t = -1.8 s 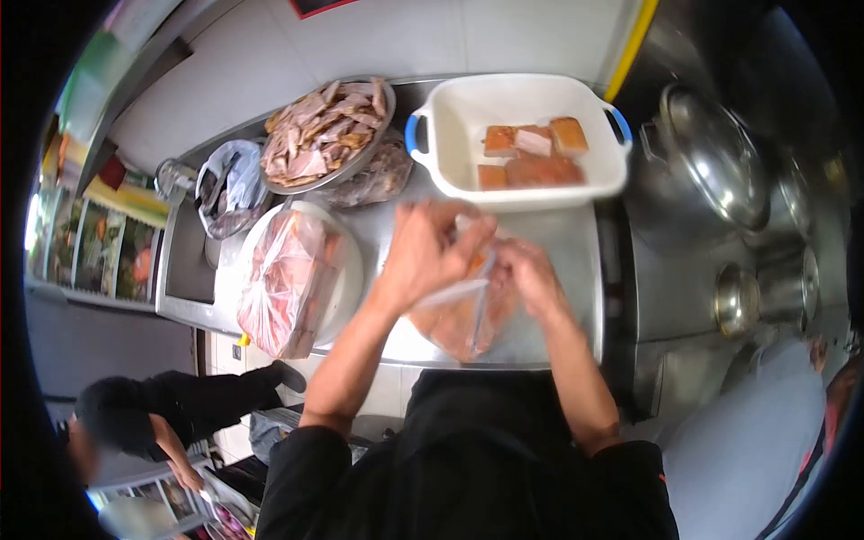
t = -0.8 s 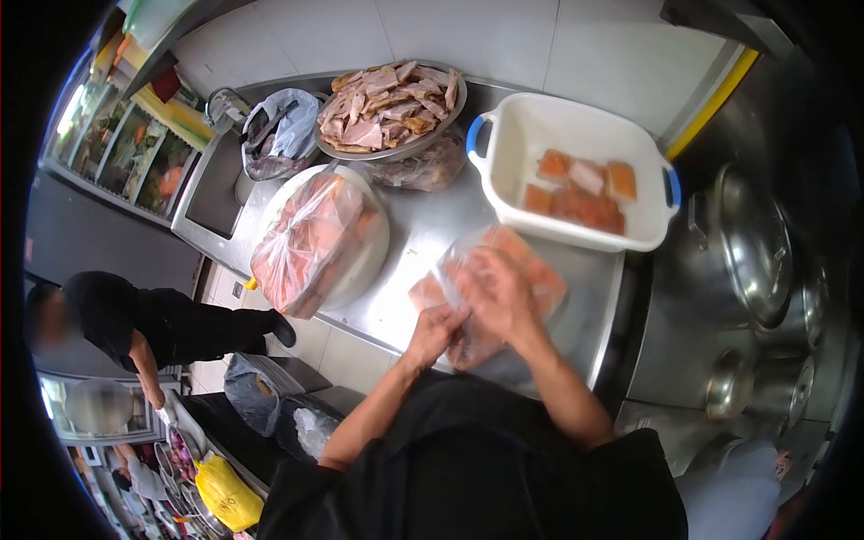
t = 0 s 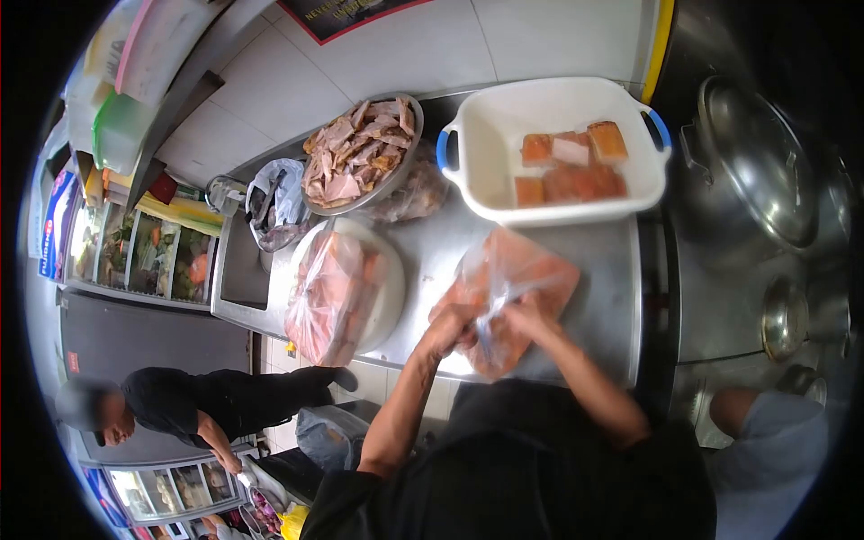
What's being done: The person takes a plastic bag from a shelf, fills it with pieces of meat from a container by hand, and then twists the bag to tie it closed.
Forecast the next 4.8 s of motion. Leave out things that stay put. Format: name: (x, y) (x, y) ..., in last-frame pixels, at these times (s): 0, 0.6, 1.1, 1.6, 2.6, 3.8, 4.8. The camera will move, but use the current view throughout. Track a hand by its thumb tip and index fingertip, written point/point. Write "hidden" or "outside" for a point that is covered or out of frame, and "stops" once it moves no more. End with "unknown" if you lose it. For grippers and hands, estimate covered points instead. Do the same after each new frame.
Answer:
clear bag full of pork blocks: (504, 300) (494, 304) (481, 312) (475, 318) (495, 324) (499, 307) (491, 309)
left hand: (479, 303)/(487, 319) (466, 334)/(468, 343) (440, 343)/(443, 345) (415, 278)/(417, 272) (483, 297)/(486, 306) (480, 309)/(480, 302) (492, 322)/(481, 317)
right hand: (497, 296)/(503, 308) (534, 254)/(544, 251) (528, 243)/(528, 242) (475, 303)/(467, 306) (486, 295)/(485, 280) (495, 305)/(494, 300) (496, 301)/(496, 299)

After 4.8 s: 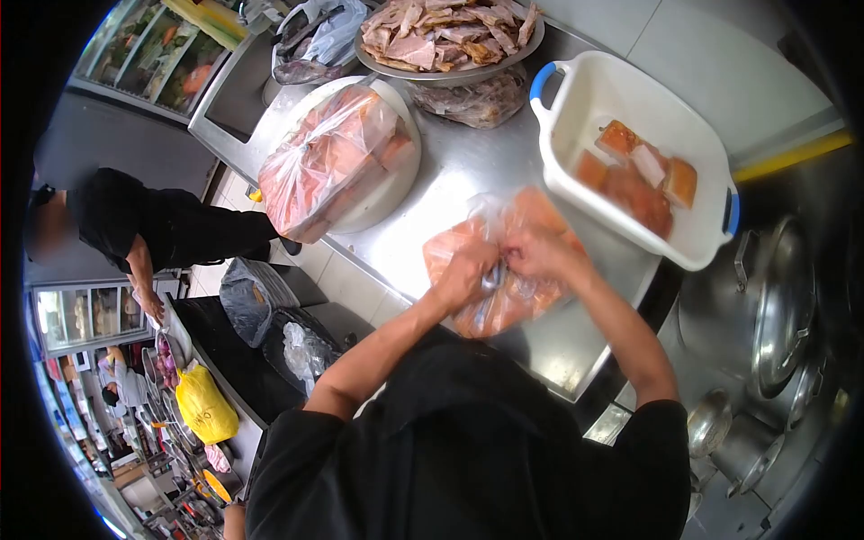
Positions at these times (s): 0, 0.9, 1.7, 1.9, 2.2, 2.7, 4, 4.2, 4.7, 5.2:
clear bag full of pork blocks: (502, 265) (504, 265) (415, 267) (332, 227) (262, 160) (287, 131) (292, 142) stops
white tub with blue handles: (635, 159) (635, 159) (635, 159) (635, 159) (635, 159) (635, 159) (632, 191) (634, 192) (618, 199) (618, 199)
left hand: (496, 278)/(489, 268) (436, 275)/(440, 289) (385, 288)/(372, 272) (290, 268)/(298, 245) (217, 198)/(244, 191) (229, 187)/(255, 176) (525, 253)/(515, 229) (506, 240)/(500, 205) unknown
right hand: (511, 260)/(511, 257) (475, 268)/(491, 268) (427, 254)/(446, 268) (299, 200)/(320, 205) (198, 134)/(217, 126) (236, 139)/(244, 115) (550, 238)/(563, 228) (544, 244)/(567, 224) unknown

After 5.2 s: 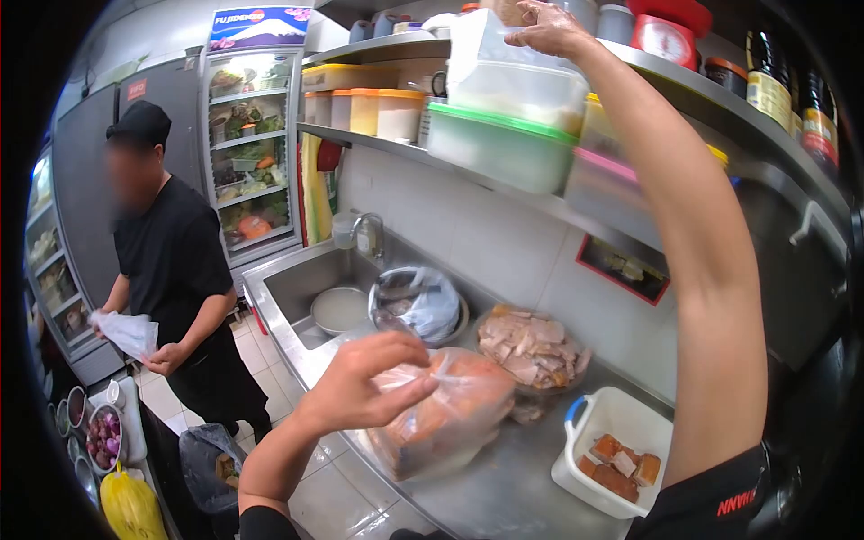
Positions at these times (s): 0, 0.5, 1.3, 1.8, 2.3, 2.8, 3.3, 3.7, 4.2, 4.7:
bundle of plastic bags: (499, 34) (556, 31) (739, 230) hidden hidden hidden hidden hidden hidden hidden
single translucent plastic bag: hidden hidden (541, 78) (617, 338) (647, 402) (592, 428) (615, 435) (590, 464) (599, 489) (576, 506)
left hand: (432, 384)/(425, 367) (299, 360)/(299, 360) (577, 167)/(541, 115) (611, 281)/(600, 280) (653, 391)/(626, 374) (545, 388)/(524, 387) (599, 482)/(587, 480) (533, 434)/(535, 436) (552, 447)/(539, 454) (587, 468)/(584, 464)
right hand: (507, 41)/(519, 16) outside (768, 178)/(732, 166) (740, 392)/(788, 341) (673, 391)/(667, 384) (676, 408)/(665, 405) (620, 463)/(613, 466) (634, 485)/(638, 485) (658, 501)/(671, 487) (587, 501)/(594, 491)

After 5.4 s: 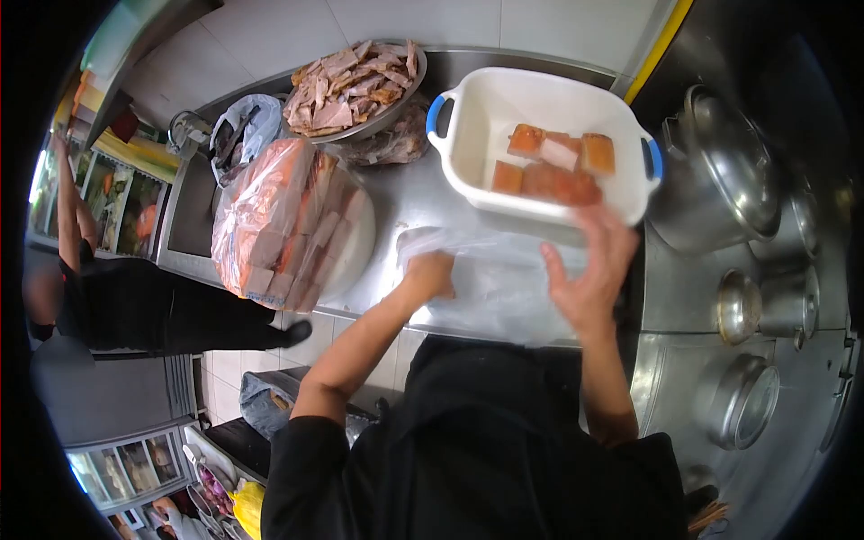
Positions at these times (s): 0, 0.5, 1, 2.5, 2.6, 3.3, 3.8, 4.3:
single translucent plastic bag: (493, 281) (480, 265) (492, 282) (497, 278) stops
reddish-orange pork block: (527, 140) (527, 140) (527, 140) (522, 120) (529, 102) (458, 257) (468, 256) (468, 256)
orange-skinned pork block: (508, 178) (508, 178) (508, 178) (508, 178) (508, 178) (508, 178) (505, 179) (501, 155)
left hand: (456, 298)/(446, 260) (422, 286)/(430, 248) (450, 300)/(448, 277) (449, 303)/(431, 285) (439, 295)/(423, 274) (426, 282)/(424, 239) (433, 290)/(427, 244) (431, 289)/(421, 245)
right hand: (554, 242)/(567, 216) (512, 294)/(518, 242) (511, 305)/(516, 273) (515, 126)/(519, 108) (520, 111)/(520, 89) (465, 276)/(457, 234) (507, 177)/(499, 146) (501, 156)/(492, 137)

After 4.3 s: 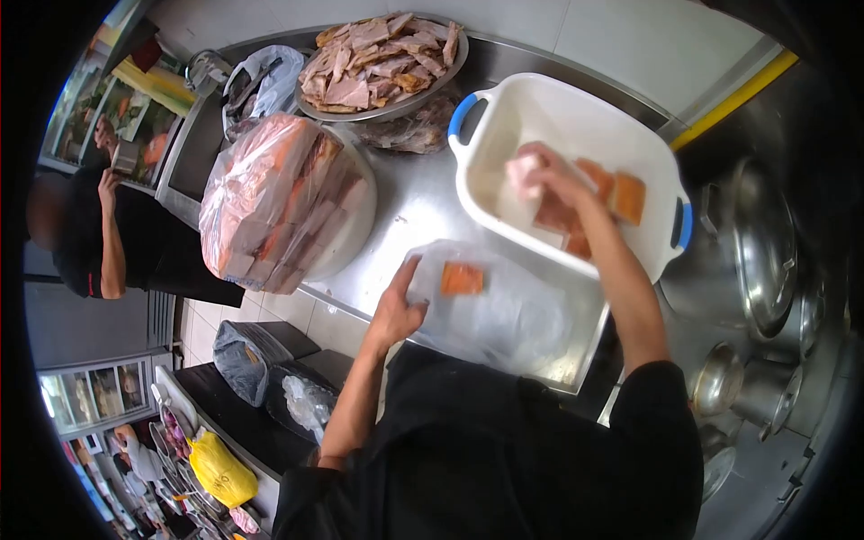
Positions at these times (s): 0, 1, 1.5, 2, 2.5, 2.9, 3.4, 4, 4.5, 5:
single translucent plastic bag: (486, 308) (497, 301) (494, 300) (486, 301) (481, 302) (490, 299) (501, 294) (502, 295) (498, 297) (492, 299)
orange-skinned pork block: (525, 174) (499, 278) stops
brown-skinned pork block: (553, 212) (553, 212) (553, 212) (544, 196) (527, 298) (528, 282) (538, 281) stops
golden-skinned pork block: (626, 197) (626, 197) (626, 197) (626, 197) (626, 197) (626, 197) (626, 197) (630, 193) (639, 182) (500, 298)
small pale pork piece: (582, 184) (582, 184) (537, 161) (526, 156) stops
left hand: (415, 305)/(415, 255) (421, 313)/(426, 262) (420, 315)/(422, 266) (411, 317)/(414, 264) (424, 313)/(424, 262) (419, 318)/(434, 263) (415, 324)/(426, 266) (421, 329)/(427, 273) (418, 329)/(423, 273) (413, 323)/(423, 265)
right hand: (524, 180)/(520, 153) (538, 248)/(535, 219) (530, 171)/(553, 154) (542, 211)/(536, 180) (533, 323)/(512, 288) (537, 298)/(524, 259) (574, 236)/(568, 221) (619, 213)/(625, 169) (634, 194)/(642, 155) (500, 333)/(490, 269)

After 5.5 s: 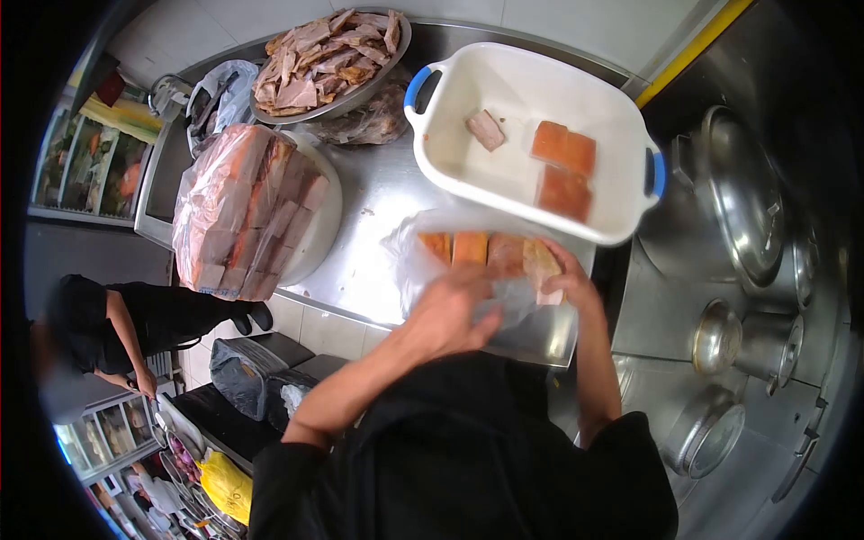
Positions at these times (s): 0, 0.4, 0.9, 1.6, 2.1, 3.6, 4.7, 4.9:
single translucent plastic bag: (473, 270) (480, 271) (482, 272) (478, 261) (488, 253) (440, 277) (433, 292) (432, 293)
orange-skinned pork block: (470, 250) (468, 236) (445, 237) (451, 239) (442, 251) stops
brown-skinned pork block: (505, 254) (513, 248) (490, 254) (489, 252) (481, 258) stops
golden-skinned pork block: (543, 270) (549, 276) (532, 271) (518, 258) stops
pair of reddish pork blocks: (564, 193) (564, 193) (564, 193) (564, 193) (562, 198) (460, 325) (423, 299) (421, 295)
left hand: (491, 314)/(491, 295) (511, 278)/(526, 253) (477, 281)/(505, 252) (495, 276)/(498, 230) (436, 273)/(427, 246) (367, 310)/(359, 292) (411, 353)/(420, 309) (387, 355)/(389, 300)
right hand: (546, 290)/(533, 240) (561, 294)/(546, 246) (528, 296)/(538, 249) (550, 264)/(555, 249) (548, 177)/(583, 169) (482, 328)/(445, 285) (388, 312)/(417, 271) (390, 297)/(418, 260)

